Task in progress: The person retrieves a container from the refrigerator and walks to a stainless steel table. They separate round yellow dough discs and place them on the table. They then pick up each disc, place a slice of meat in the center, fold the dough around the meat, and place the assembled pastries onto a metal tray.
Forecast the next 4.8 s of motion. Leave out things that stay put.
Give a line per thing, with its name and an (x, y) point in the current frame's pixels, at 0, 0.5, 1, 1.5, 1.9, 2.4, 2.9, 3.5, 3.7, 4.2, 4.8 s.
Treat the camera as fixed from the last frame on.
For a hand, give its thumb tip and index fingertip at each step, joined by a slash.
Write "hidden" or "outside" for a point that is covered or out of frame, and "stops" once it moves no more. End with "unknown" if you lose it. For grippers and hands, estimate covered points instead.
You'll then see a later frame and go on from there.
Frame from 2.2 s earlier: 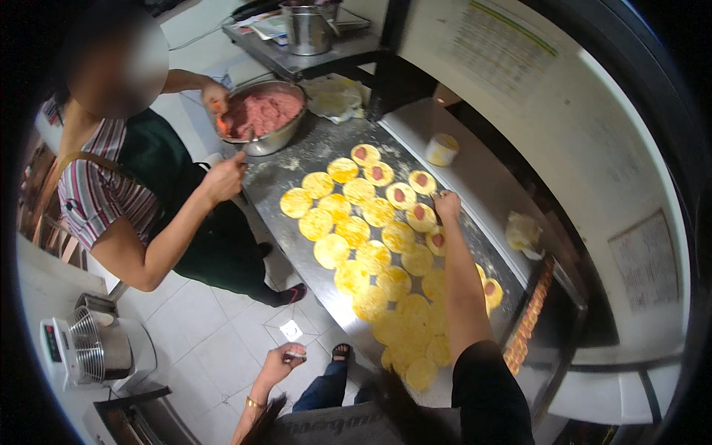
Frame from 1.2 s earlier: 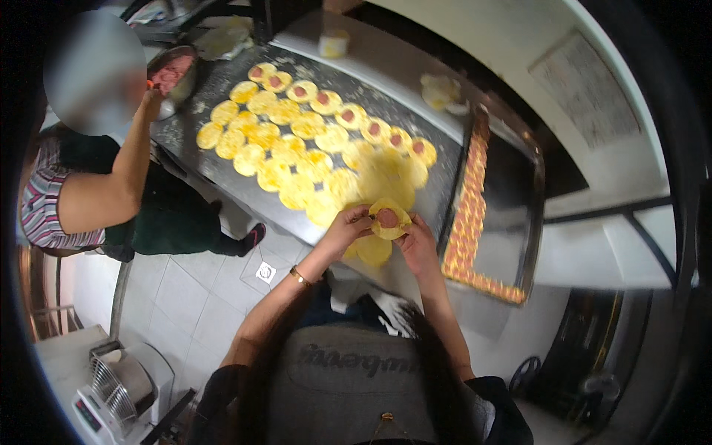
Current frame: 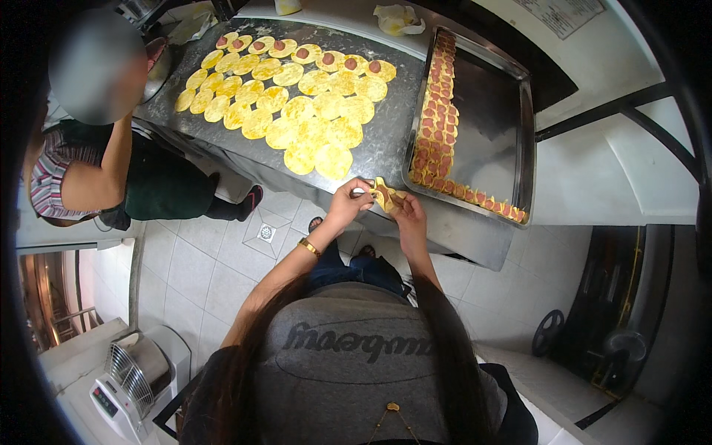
yellow dough disc with meat filling: (383, 196) (380, 199) (378, 204) (377, 204) (380, 202) (379, 199) (378, 200) (444, 159) (471, 131) (441, 110) (444, 112)
left hand: (372, 197)/(370, 190) (369, 205)/(368, 196) (369, 207)/(368, 192) (372, 204)/(370, 192) (371, 204)/(369, 192) (370, 202)/(368, 194) (369, 199)/(368, 190) (349, 187)/(350, 175) (339, 187)/(339, 177) (302, 238)/(299, 229) (308, 236)/(307, 226)
right hand: (392, 206)/(395, 196) (385, 208)/(389, 195) (387, 205)/(385, 191) (383, 201)/(379, 191) (386, 201)/(380, 187) (386, 198)/(381, 183) (384, 202)/(380, 186) (443, 160)/(447, 145) (469, 128)/(473, 118) (450, 109)/(449, 100) (457, 109)/(452, 100)

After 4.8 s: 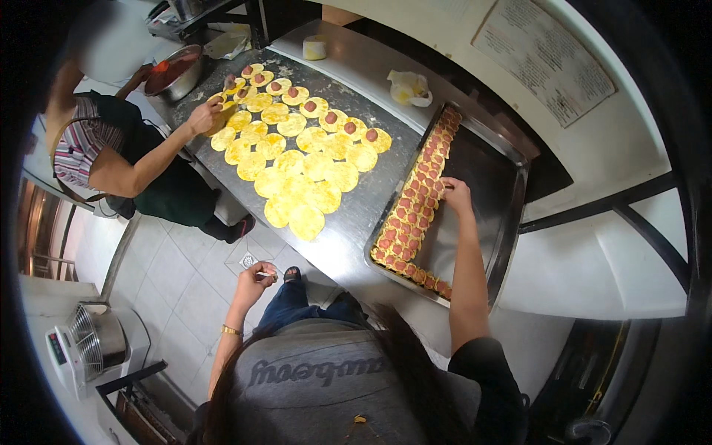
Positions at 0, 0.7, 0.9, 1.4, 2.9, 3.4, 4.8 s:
yellow dough disc with meat filling: (375, 139) (375, 139) (383, 129) (312, 170) (334, 257) stops
left hand: (271, 280)/(272, 270) (224, 256)/(225, 247) (227, 236)/(229, 228) (312, 187)/(324, 180) (331, 258)/(333, 248) (335, 268)/(335, 255) (338, 264)/(342, 251)
right hand: (446, 188)/(443, 178) (402, 142)/(406, 142) (409, 137)/(407, 136) (362, 189)/(353, 183) (351, 267)/(356, 262) (348, 270)/(356, 257) (349, 272)/(352, 255)

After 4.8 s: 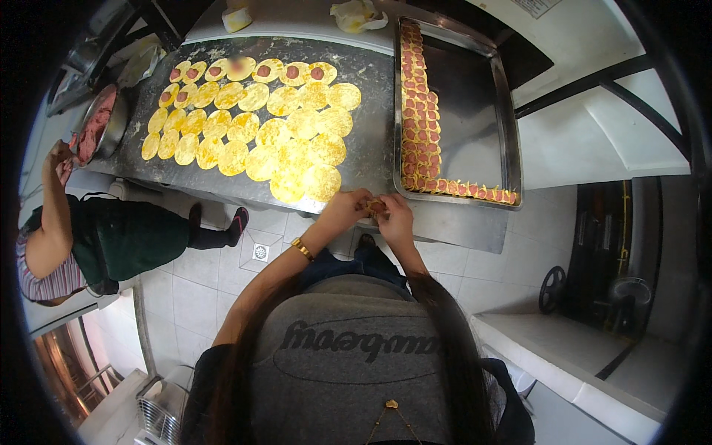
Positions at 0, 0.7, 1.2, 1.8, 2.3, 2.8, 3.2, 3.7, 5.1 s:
yellow dough disc with meat filling: (375, 207) (372, 204) (369, 202) (372, 203) (368, 200) (434, 120) (430, 87) (426, 91) hidden
left hand: (370, 212)/(368, 198) (369, 209)/(366, 197) (360, 210)/(362, 197) (364, 210)/(363, 199) (364, 206)/(363, 193) (319, 218)/(313, 201) (290, 277)/(283, 268) (297, 274)/(290, 265) (270, 257)/(264, 248)
right hand: (383, 214)/(379, 197) (379, 209)/(374, 193) (375, 205)/(371, 190) (378, 207)/(375, 193) (376, 208)/(371, 191) (431, 128)/(433, 110) (428, 92)/(428, 81) (427, 94)/(425, 83) (359, 73)/(360, 69)

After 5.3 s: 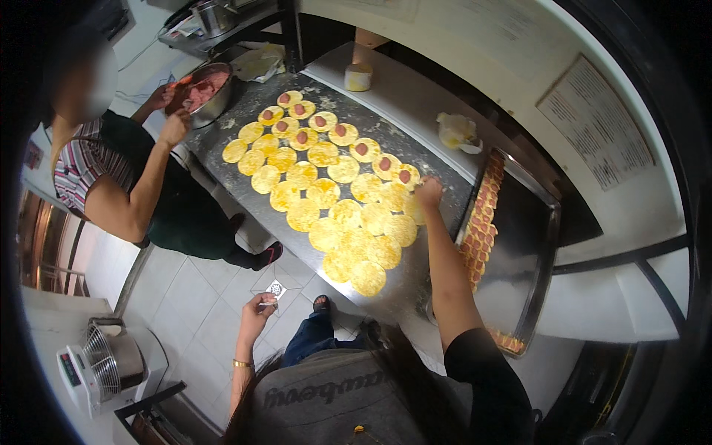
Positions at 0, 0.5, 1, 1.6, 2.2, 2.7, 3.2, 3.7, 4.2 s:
yellow dough disc with meat filling: (407, 177) (417, 177) (398, 163) (427, 176) (398, 302) (401, 315) (405, 312) (400, 315) (396, 315)
left hand: (274, 307)/(273, 298) (302, 265)/(305, 255) (318, 283)/(322, 274) (296, 289)/(301, 277) (381, 294)/(387, 288) (385, 315)/(394, 305) (388, 313)/(388, 307) (388, 311)/(389, 306) (389, 314)/(391, 302)
right hand: (416, 183)/(421, 179) (431, 179)/(425, 175) (402, 167)/(409, 154) (432, 177)/(434, 171) (403, 304)/(403, 292) (406, 320)/(409, 311) (404, 321)/(411, 311) (401, 318)/(406, 306) (404, 319)/(403, 306)

